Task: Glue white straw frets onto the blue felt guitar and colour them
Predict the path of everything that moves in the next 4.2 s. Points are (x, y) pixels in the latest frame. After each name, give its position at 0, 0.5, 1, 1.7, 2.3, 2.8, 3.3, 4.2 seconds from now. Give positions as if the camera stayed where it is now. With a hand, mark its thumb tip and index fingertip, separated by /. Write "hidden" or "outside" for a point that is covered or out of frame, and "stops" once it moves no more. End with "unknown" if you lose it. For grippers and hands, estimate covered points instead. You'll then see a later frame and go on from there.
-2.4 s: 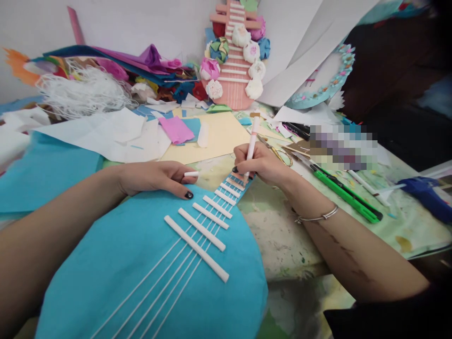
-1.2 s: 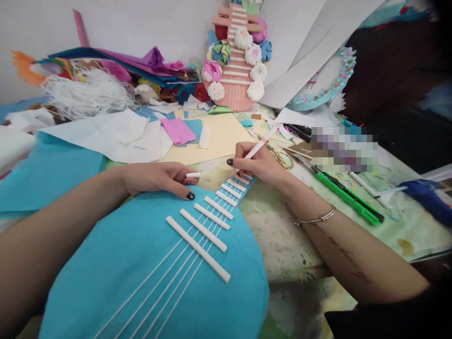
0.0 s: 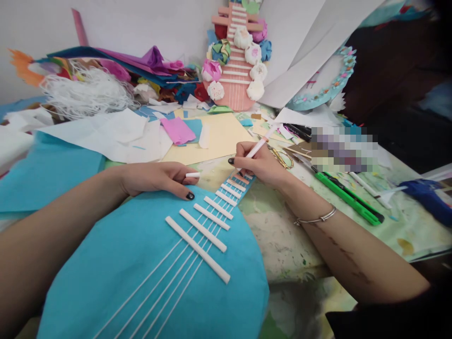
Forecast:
blue felt guitar: (180, 261) (180, 261) (178, 257) (174, 246) stops
white marker cap: (192, 175) (192, 175) (190, 172) (183, 160) stops
left hand: (194, 201)/(187, 188) (194, 201)/(188, 188) (191, 198)/(186, 184) (190, 184)/(177, 169) stops
right hand: (230, 164)/(245, 166) (234, 166)/(248, 166) (236, 159)/(243, 159) (234, 168)/(241, 167) (236, 167)/(241, 168) (242, 168)/(248, 170) stops

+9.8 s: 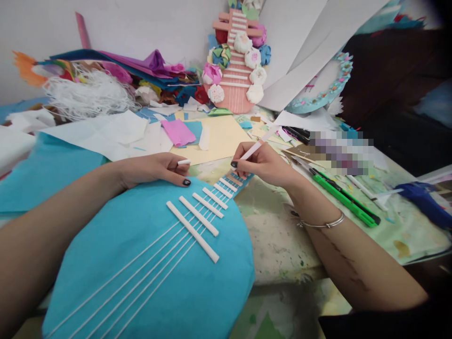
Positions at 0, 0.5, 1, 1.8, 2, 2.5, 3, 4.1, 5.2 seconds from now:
blue felt guitar: (172, 247) (172, 246) (172, 246) (172, 246) (172, 246) (172, 245) (172, 245) (171, 246) (195, 158)
white and pink marker: (251, 151) (254, 149) (253, 150) (257, 147) (259, 146) (259, 151) (259, 147) (258, 147) (312, 98)
white marker cap: (184, 162) (184, 163) (184, 162) (183, 162) (183, 162) (183, 162) (184, 162) (184, 162) (107, 92)
right hand: (234, 167)/(238, 167) (239, 164)/(245, 165) (240, 165)/(245, 166) (244, 165)/(249, 167) (246, 166)/(250, 168) (248, 166)/(254, 167) (246, 165)/(249, 167) (247, 167)/(250, 168) (326, 99)/(309, 88)

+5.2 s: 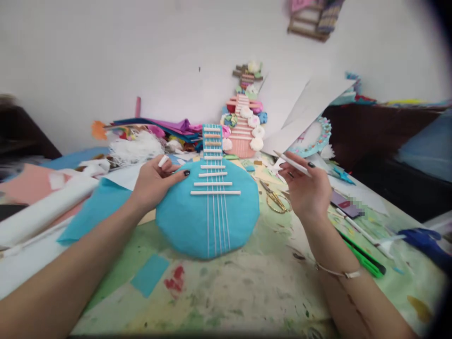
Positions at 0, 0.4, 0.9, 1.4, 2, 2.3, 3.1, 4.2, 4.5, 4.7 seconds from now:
blue felt guitar: (210, 202) (213, 188) (220, 191) (221, 191) (221, 192) stops
white and pink marker: (293, 164) (257, 186) (248, 188) (249, 187) (257, 185) (259, 188) (258, 193) (246, 201) (249, 200) (253, 197)
white marker cap: (163, 161) (152, 169) (157, 185) (157, 186) (156, 187) (156, 188) (156, 192) stops
left hand: (188, 173)/(163, 173) (184, 172)/(157, 182) (185, 181)/(158, 200) (185, 180)/(160, 199) (186, 181)/(160, 201) (186, 182)/(160, 203) (185, 184)/(157, 207) stops
right hand: (302, 166)/(290, 157) (258, 198)/(254, 185) (247, 200)/(243, 176) (249, 197)/(244, 176) (252, 197)/(253, 174) (255, 199)/(257, 175) (256, 202)/(254, 179) (249, 213)/(243, 193) (250, 212)/(242, 191) (252, 210)/(247, 187)

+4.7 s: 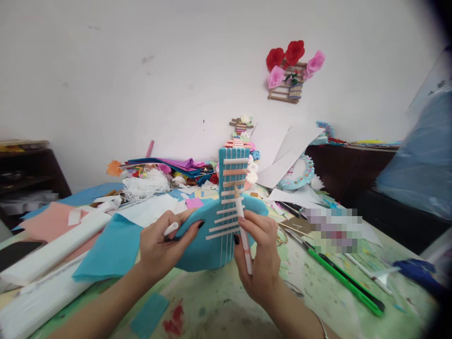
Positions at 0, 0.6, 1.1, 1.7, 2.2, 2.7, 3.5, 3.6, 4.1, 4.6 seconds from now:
blue felt guitar: (222, 227) (220, 226) (220, 226) (218, 226) (217, 226) (217, 225) (218, 223) (218, 226) (222, 243) (221, 250)
white and pink marker: (243, 229) (242, 226) (246, 227) (248, 225) (249, 225) (248, 226) (259, 222) (264, 219) (240, 216) (238, 220)
white marker cap: (171, 229) (170, 227) (170, 226) (172, 225) (171, 225) (171, 226) (166, 210) (166, 201) (189, 215) (208, 228)
left hand: (194, 220)/(171, 241) (193, 219)/(172, 239) (194, 219)/(168, 238) (193, 218)/(171, 237) (193, 217)/(171, 237) (192, 217)/(170, 237) (190, 210)/(166, 223) (193, 203)/(167, 213) (205, 212)/(203, 219) (213, 227)/(216, 234)
right hand: (244, 239)/(237, 221) (244, 236)/(237, 219) (245, 236)/(241, 218) (246, 234)/(245, 216) (247, 235)/(246, 215) (246, 235)/(244, 216) (254, 231)/(255, 213) (259, 227)/(260, 209) (246, 214)/(242, 214) (242, 217)/(238, 218)

